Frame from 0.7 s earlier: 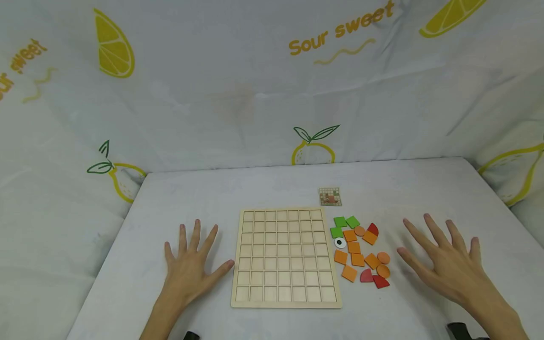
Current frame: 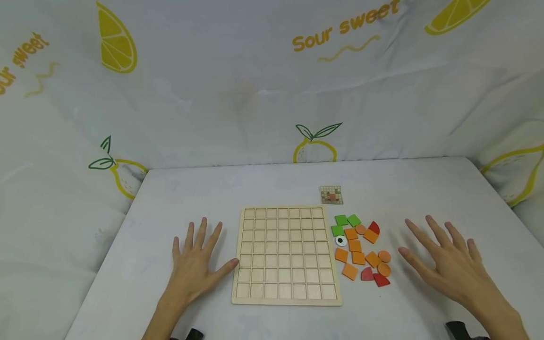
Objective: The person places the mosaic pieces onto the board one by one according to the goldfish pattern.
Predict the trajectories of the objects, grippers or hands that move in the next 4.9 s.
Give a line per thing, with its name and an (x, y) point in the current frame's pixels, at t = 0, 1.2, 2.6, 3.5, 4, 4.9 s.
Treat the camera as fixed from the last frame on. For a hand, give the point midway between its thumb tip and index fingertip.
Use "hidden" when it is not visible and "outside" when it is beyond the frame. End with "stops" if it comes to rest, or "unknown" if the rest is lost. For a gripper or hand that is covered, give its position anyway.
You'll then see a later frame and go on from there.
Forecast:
light orange round mosaic piece: (360, 230) hidden hidden (361, 228) (361, 229) (289, 230)
left hand: (235, 243) (262, 241) unknown
right hand: (411, 236) (341, 225) (348, 243) (371, 235) (369, 235) (296, 235)

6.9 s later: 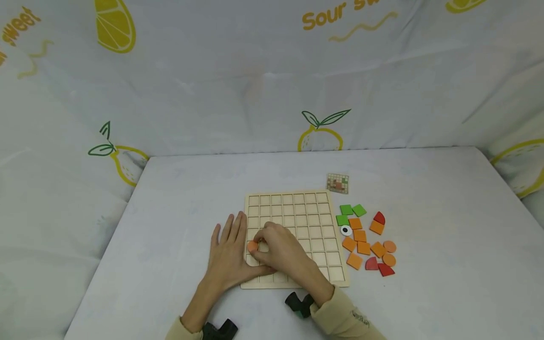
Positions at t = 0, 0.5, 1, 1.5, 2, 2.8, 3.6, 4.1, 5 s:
right hand: (260, 249) (259, 249) (259, 249) (268, 244) (326, 234) (389, 231) (395, 248) (393, 251) (391, 251)

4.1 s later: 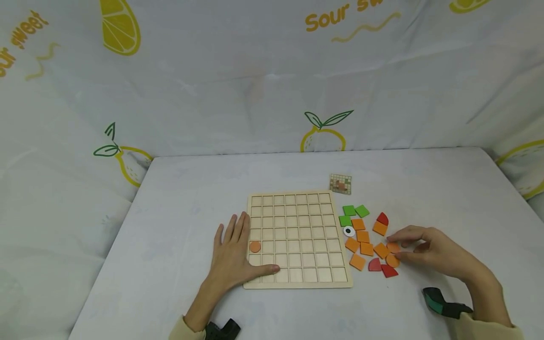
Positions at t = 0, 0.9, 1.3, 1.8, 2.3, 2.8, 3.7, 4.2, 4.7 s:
light orange round mosaic piece: (394, 247) (392, 247) (392, 246) (393, 242) (378, 226) (342, 220) (271, 217) (258, 217) (256, 219)
right hand: (397, 253) (395, 252) (395, 251) (395, 247) (381, 231) (345, 225) (273, 219) (261, 218) (259, 220)

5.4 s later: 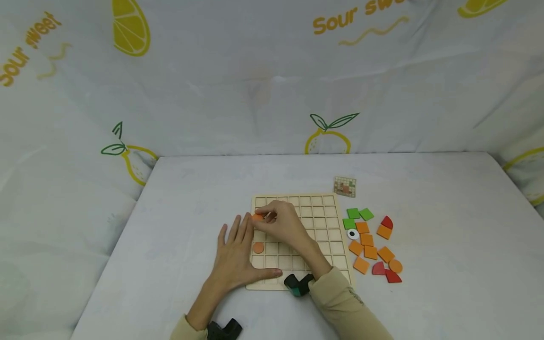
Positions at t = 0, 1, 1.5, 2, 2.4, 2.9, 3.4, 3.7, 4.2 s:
right hand: (259, 220) (261, 225) (261, 225) (262, 228) (280, 240) (320, 252) (350, 260) (365, 263) (387, 261)

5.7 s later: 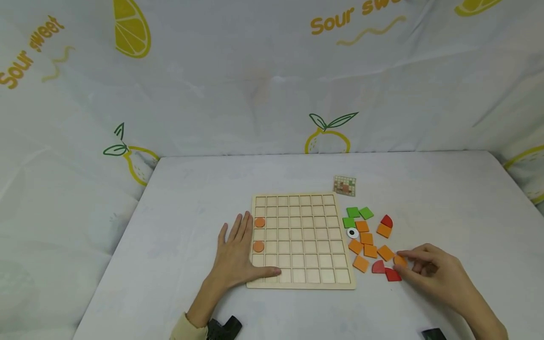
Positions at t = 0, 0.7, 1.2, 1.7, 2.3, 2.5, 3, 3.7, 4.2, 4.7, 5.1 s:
bright orange round mosaic piece: (400, 262) (401, 258) (382, 240) (348, 237) (308, 247) (301, 248) (272, 252) (270, 255) stops
right hand: (405, 266) (406, 263) (388, 246) (351, 243) (311, 252) (303, 252) (276, 256) (273, 258) stops

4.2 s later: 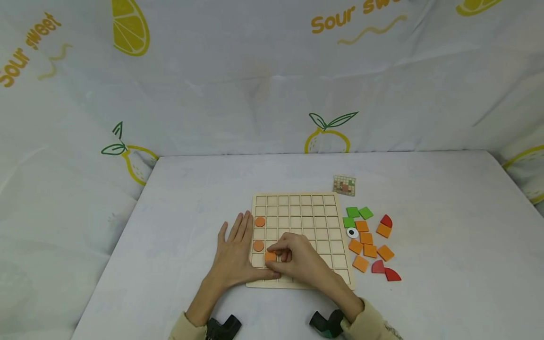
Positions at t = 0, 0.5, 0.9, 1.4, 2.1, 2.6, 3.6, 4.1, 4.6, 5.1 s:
right hand: (272, 260) (272, 262) (272, 262) (273, 262) (273, 262) (284, 254) (361, 262) (379, 270) stops

